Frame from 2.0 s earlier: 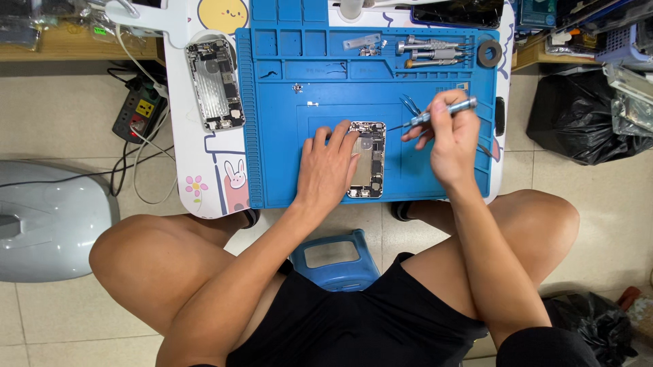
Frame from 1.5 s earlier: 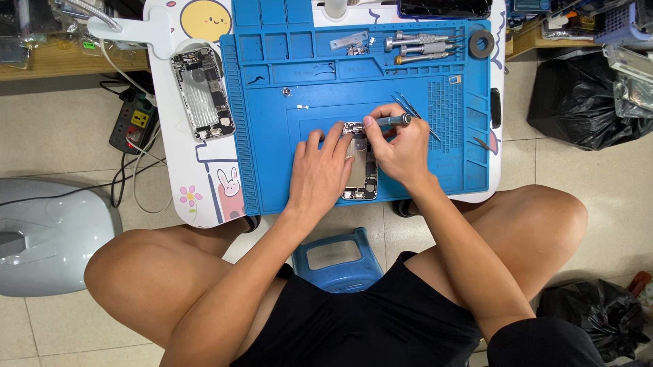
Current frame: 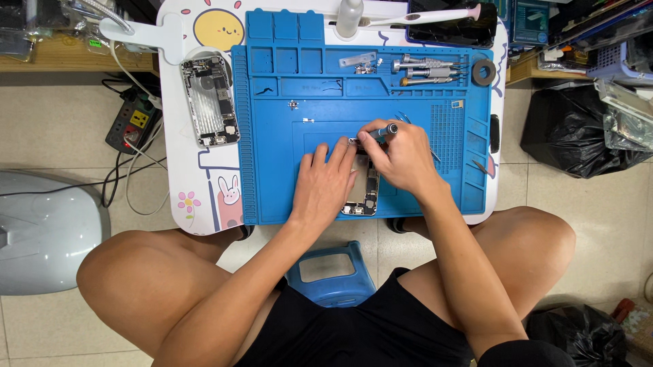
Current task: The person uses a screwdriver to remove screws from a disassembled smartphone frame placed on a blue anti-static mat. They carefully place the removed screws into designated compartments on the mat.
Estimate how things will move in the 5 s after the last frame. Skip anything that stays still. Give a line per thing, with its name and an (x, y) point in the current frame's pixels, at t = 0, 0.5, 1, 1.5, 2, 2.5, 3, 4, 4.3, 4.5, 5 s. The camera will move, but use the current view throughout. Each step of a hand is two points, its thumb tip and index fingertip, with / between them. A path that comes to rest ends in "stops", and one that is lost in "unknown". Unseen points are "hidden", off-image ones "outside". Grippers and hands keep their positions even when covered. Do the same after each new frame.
blue precision screwdriver: (377, 134) (382, 138) (382, 141) (384, 141) (384, 139) (384, 139) (380, 140) (449, 138) (441, 143) (434, 147) (427, 151)
left hand: (355, 173)/(352, 148) (354, 172)/(350, 145) (330, 123)/(323, 111) (333, 125)/(310, 105) (333, 124)/(308, 108) (316, 117)/(305, 110) (331, 129)/(325, 123) (369, 128)/(371, 124) (373, 140)/(379, 138) (368, 137)/(376, 136) (363, 136)/(375, 138)
right hand: (364, 131)/(362, 135) (364, 139)/(358, 141) (369, 140)/(361, 141) (371, 141)/(362, 141) (370, 140)/(362, 140) (368, 139)/(362, 140) (368, 138)/(362, 139) (435, 126)/(421, 123) (422, 136)/(418, 133) (418, 141)/(415, 137) (407, 142)/(406, 142)

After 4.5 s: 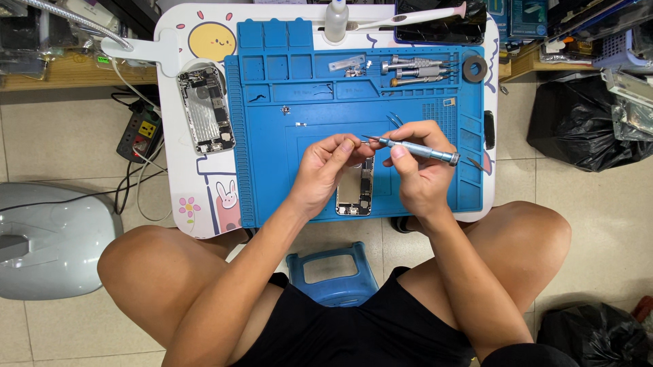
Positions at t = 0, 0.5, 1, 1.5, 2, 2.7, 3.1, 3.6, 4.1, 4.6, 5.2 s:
blue precision screwdriver: (413, 148) (407, 152) (404, 156) (398, 162) (397, 161) (403, 144) (375, 132) (368, 134) (368, 134) (366, 136) (365, 128)
left hand: (353, 140)/(361, 138) (348, 139)/(361, 141) (345, 139)/(360, 141) (347, 139)/(361, 142) (347, 141)/(363, 142) (334, 136)/(342, 130) (340, 162)/(335, 150) (339, 166)/(336, 147) stops
right hand: (396, 142)/(395, 138) (386, 144)/(387, 143) (380, 146)/(380, 147) (368, 149)/(370, 151) (369, 147)/(370, 151) (378, 135)/(379, 138) (358, 128)/(362, 133) (351, 134)/(356, 135) (350, 134)/(355, 137) (346, 134)/(351, 136) (353, 128)/(355, 121)

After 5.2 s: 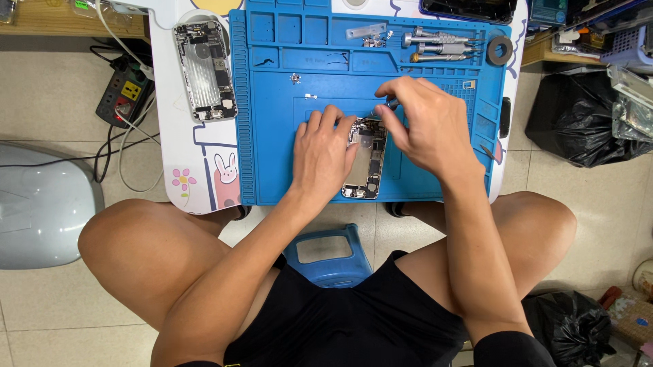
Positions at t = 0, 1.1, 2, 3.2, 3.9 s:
left hand: (354, 147)/(353, 122) (354, 150)/(351, 121) (354, 151)/(351, 122) (356, 150)/(352, 123) (362, 167)/(357, 137)
right hand: (378, 103)/(380, 94) (378, 116)/(380, 107) (381, 114)/(387, 108) (378, 115)/(382, 107) (378, 115)/(385, 112)

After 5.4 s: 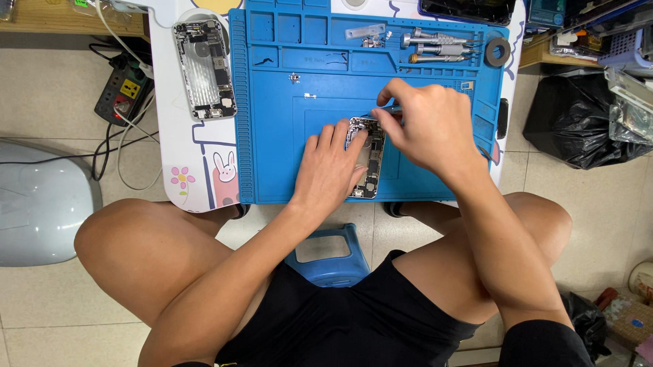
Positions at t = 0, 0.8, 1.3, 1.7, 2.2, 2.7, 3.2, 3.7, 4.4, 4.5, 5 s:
blue precision screwdriver: (392, 110) (431, 122) (436, 116) (427, 115) (428, 98) (431, 99) (428, 103) (424, 105) stops
left hand: (364, 169)/(362, 136) (364, 170)/(359, 126) (347, 212)/(379, 132) (353, 207)/(377, 133) (360, 199)/(371, 125) (299, 72)/(297, 73) (305, 78)/(301, 77) (303, 77)/(303, 77) (308, 82)/(304, 79) stops
right hand: (384, 112)/(387, 103) (420, 121)/(428, 114) (423, 110)/(431, 110) (417, 109)/(422, 109) (418, 92)/(422, 94) (422, 93)/(425, 96) (416, 97)/(421, 99) (410, 99)/(414, 103) (404, 103)/(408, 106) stops

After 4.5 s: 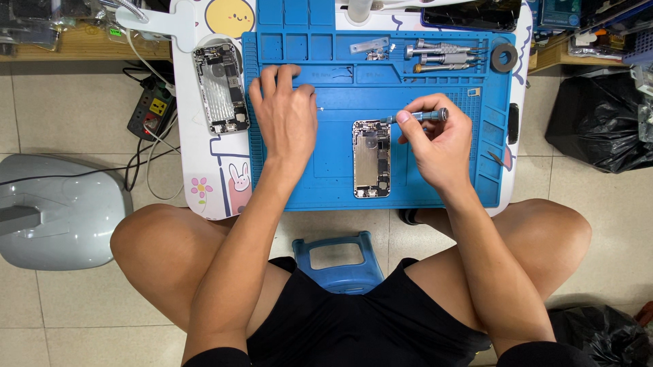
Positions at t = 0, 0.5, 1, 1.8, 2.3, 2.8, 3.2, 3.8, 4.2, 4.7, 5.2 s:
blue precision screwdriver: (416, 116) (416, 117) (414, 118) (410, 119) (411, 119) (410, 119) (409, 120) (410, 119) (434, 111) (420, 133) (417, 136)
left hand: (312, 96)/(310, 95) (313, 97)/(308, 93) (314, 99)/(307, 95) (317, 110)/(305, 97) (317, 108)/(312, 97) (314, 102)/(310, 101) (310, 108)/(310, 103) (300, 99)/(304, 105) (354, 114)/(362, 114) (356, 124)/(366, 124) (357, 124)/(368, 125)
right hand: (400, 114)/(405, 115) (401, 113)/(405, 116) (397, 115)/(402, 117) (393, 116)/(398, 118) (393, 116)/(398, 118) (392, 118)/(397, 118) (392, 118)/(397, 118) (394, 117)/(398, 118) (451, 101)/(430, 102) (409, 126)/(412, 124) (403, 130)/(403, 128)

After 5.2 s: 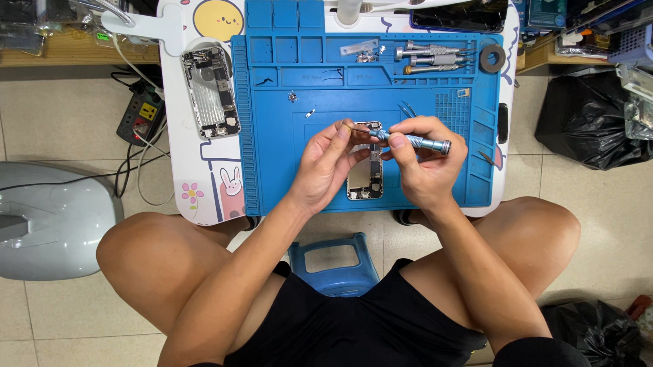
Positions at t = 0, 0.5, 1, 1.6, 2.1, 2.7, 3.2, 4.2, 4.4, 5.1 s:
blue precision screwdriver: (406, 139) (407, 139) (407, 137) (418, 117) (390, 114) (389, 113) (386, 115) (361, 117) stops
left hand: (347, 127)/(358, 128) (348, 127)/(359, 128) (349, 129)/(360, 128) (347, 139)/(342, 128) (350, 154)/(342, 128) (349, 153)/(342, 127) (349, 154)/(342, 127) (348, 155)/(342, 130) (349, 151)/(339, 134) (350, 151)/(338, 126)
right hand: (393, 132)/(392, 131) (394, 132)/(394, 132) (395, 130)/(394, 130) (413, 106)/(403, 116) (381, 105)/(376, 113) (377, 107)/(372, 113) (375, 108)/(371, 115) (348, 111)/(349, 110) (347, 113)/(354, 110) (354, 113)/(357, 109)

